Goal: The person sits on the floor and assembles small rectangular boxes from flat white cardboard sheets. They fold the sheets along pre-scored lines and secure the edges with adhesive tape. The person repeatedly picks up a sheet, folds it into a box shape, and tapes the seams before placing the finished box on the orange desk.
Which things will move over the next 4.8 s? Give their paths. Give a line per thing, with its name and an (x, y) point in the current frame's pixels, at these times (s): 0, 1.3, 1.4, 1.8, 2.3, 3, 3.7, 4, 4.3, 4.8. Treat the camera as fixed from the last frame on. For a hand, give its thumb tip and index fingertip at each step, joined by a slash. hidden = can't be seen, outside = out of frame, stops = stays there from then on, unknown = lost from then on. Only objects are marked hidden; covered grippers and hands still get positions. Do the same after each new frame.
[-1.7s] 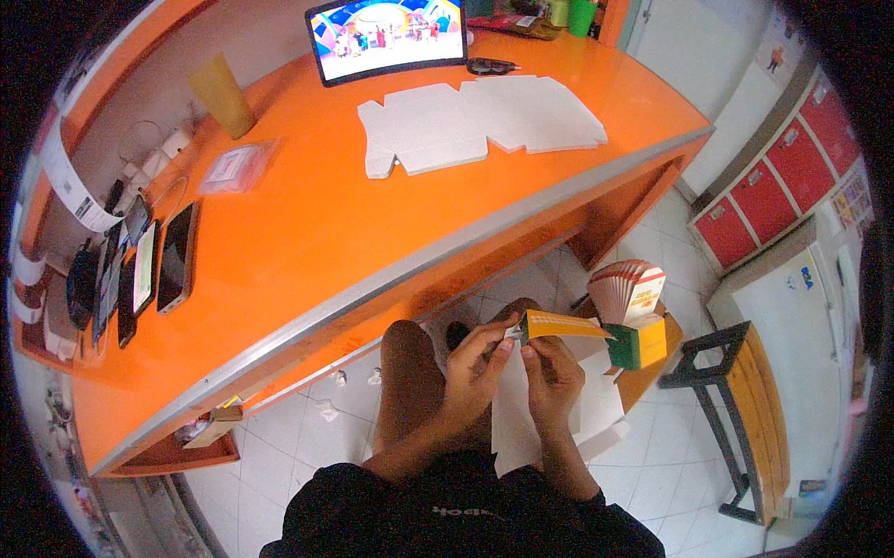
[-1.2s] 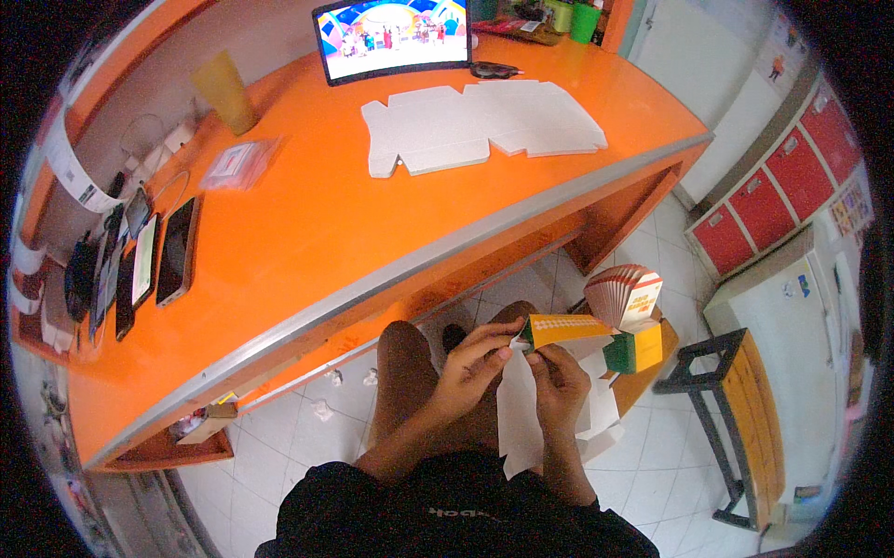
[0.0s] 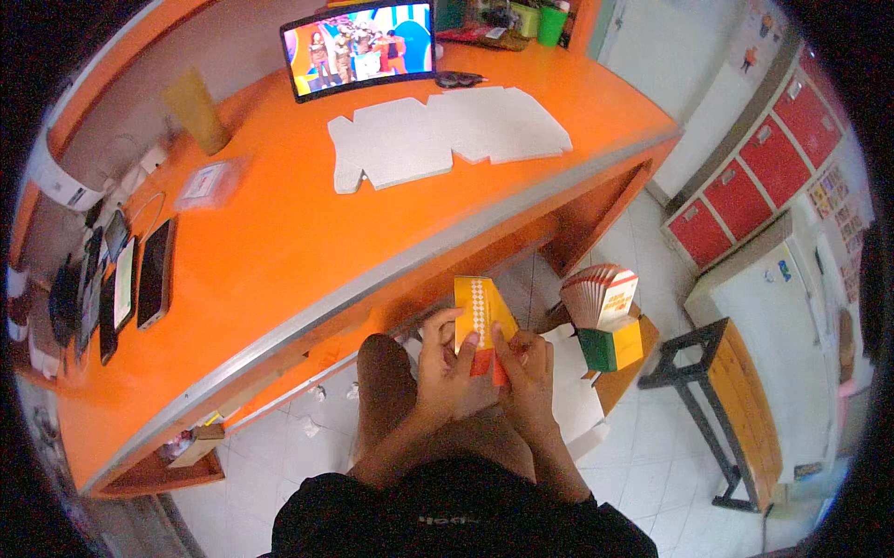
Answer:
printed cardboard burger box: (483, 342) (451, 351) (457, 351) (507, 319) (500, 376) (461, 333) (459, 341) (463, 340) stops
left hand: (490, 344)/(473, 318) (501, 366)/(499, 348) (501, 365)/(501, 349) (493, 365)/(501, 359) (494, 358)/(495, 345) (502, 371)/(501, 340) (506, 366)/(510, 341) (502, 366)/(508, 341) stops
right hand: (512, 360)/(502, 325) (514, 363)/(517, 356) (518, 362)/(520, 355) (580, 343)/(569, 326) (528, 358)/(530, 345) (513, 361)/(514, 350) (524, 362)/(529, 351) (516, 361)/(518, 354) (522, 360)/(529, 354) (509, 363)/(511, 345)

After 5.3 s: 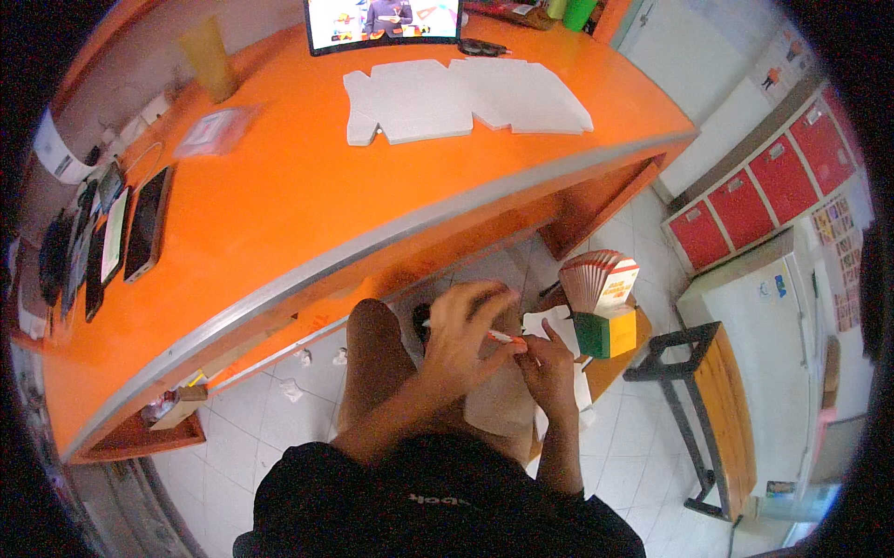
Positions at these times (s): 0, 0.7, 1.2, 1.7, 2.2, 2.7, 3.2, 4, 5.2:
printed cardboard burger box: (503, 365) (519, 328) (537, 329) (534, 325) (555, 323) (556, 320) (558, 320) (551, 319) (517, 355)
left hand: (514, 333)/(501, 306) (480, 309)/(478, 304) (511, 327)/(513, 318) (512, 329)/(514, 318) (513, 331)/(511, 315) (518, 327)/(512, 318) (532, 342)/(524, 326) (523, 333)/(515, 322) (515, 314)/(506, 305)
right hand: (519, 343)/(521, 338) (557, 322)/(568, 311) (555, 316)/(559, 309) (533, 325)/(542, 315) (519, 332)/(527, 322) (526, 338)/(532, 331) (532, 335)/(536, 327) (526, 338)/(531, 332) (504, 338)/(510, 327)

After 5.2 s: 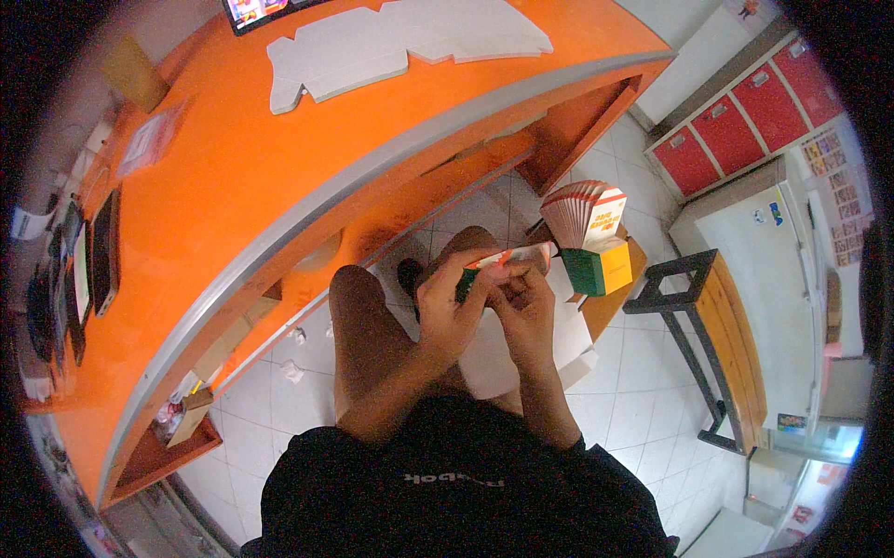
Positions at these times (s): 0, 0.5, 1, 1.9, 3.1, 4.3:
printed cardboard burger box: (499, 307) (508, 308) (509, 267) (705, 258) (651, 219) (618, 249)
printed cardboard burger box: (570, 328) (570, 328) (570, 328) (570, 328) (570, 328) (574, 302)
left hand: (489, 263)/(479, 255) (465, 245)/(453, 256) (429, 199)/(427, 207) (652, 234)/(645, 236) (582, 196)/(574, 173) (517, 314)/(511, 308)
right hand: (483, 290)/(488, 277) (514, 263)/(516, 259) (523, 317)/(522, 293) (619, 364)/(606, 329) (578, 273)/(608, 238) (585, 341)/(590, 331)

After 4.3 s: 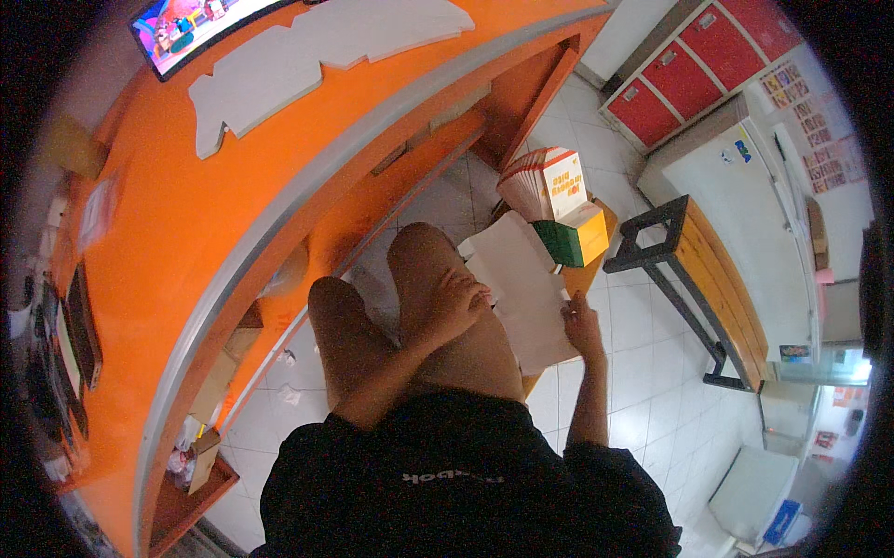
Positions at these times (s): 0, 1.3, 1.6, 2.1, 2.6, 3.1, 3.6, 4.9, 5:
printed cardboard burger box: (524, 290) (386, 290) (382, 305) (382, 314) (492, 283) (506, 262) (527, 306) (528, 278) (529, 279)
left hand: (490, 298)/(483, 293) (440, 322)/(422, 297) (439, 322)/(419, 297) (445, 327)/(427, 299) (422, 291)/(391, 267) (444, 301)/(449, 261) (447, 287)/(448, 270) (452, 295)/(450, 283) (453, 295)/(451, 284)
right hand: (566, 312)/(569, 301) (480, 306)/(482, 297) (482, 307)/(484, 298) (483, 301)/(486, 293) (516, 272)/(523, 253) (490, 275)/(494, 253) (501, 308)/(516, 287) (497, 292)/(501, 267) (498, 293)/(502, 268)

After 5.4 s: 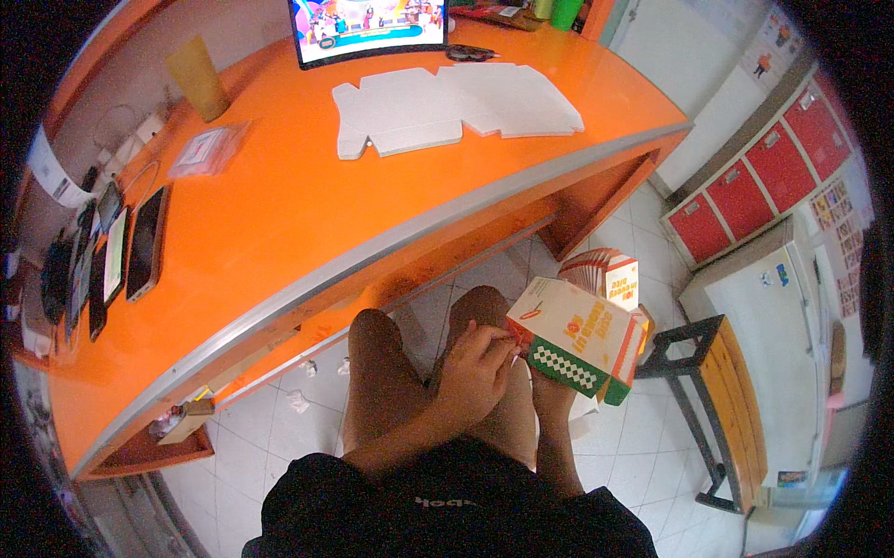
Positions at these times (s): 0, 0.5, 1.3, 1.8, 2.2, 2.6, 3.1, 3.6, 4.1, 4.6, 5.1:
printed cardboard burger box: (576, 338) (589, 347) (533, 349) (543, 350) (550, 340) (521, 368) (530, 350) (485, 366) (456, 333) (469, 307) (505, 348)
left hand: (511, 355)/(512, 342) (518, 374)/(516, 339) (507, 341)/(506, 302) (506, 339)/(511, 327) (509, 348)/(514, 335) (498, 341)/(492, 333) (516, 345)/(507, 333) (509, 346)/(508, 330) (515, 348)/(518, 329) (508, 335)/(512, 315) (496, 336)/(501, 320)
right hand: (526, 360)/(542, 344) (529, 366)/(540, 349) (522, 335)/(528, 331) (524, 342)/(532, 333) (524, 346)/(533, 338) (518, 361)/(523, 353) (559, 339)/(570, 306) (536, 340)/(540, 330) (526, 353)/(532, 343) (519, 358)/(520, 336) (527, 347)/(531, 328)

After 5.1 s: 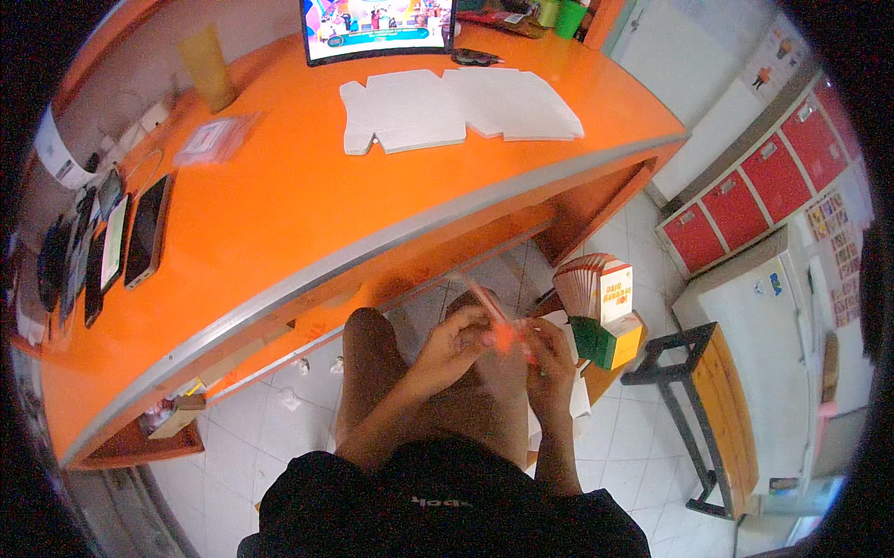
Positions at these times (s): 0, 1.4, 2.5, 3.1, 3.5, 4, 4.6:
printed cardboard burger box: (500, 346) (491, 343) (524, 320) (539, 333) (538, 331) (547, 335) (511, 324)
left hand: (492, 334)/(497, 319) (525, 361)/(521, 345) (499, 349)/(507, 330) (508, 349)/(510, 332) (510, 351)/(511, 335) (510, 358)/(511, 338) (518, 348)/(504, 317)
right hand: (522, 346)/(526, 328) (515, 348)/(526, 328) (545, 326)/(545, 320) (530, 341)/(539, 341) (529, 340)/(536, 341) (524, 348)/(528, 341) (500, 360)/(506, 350)

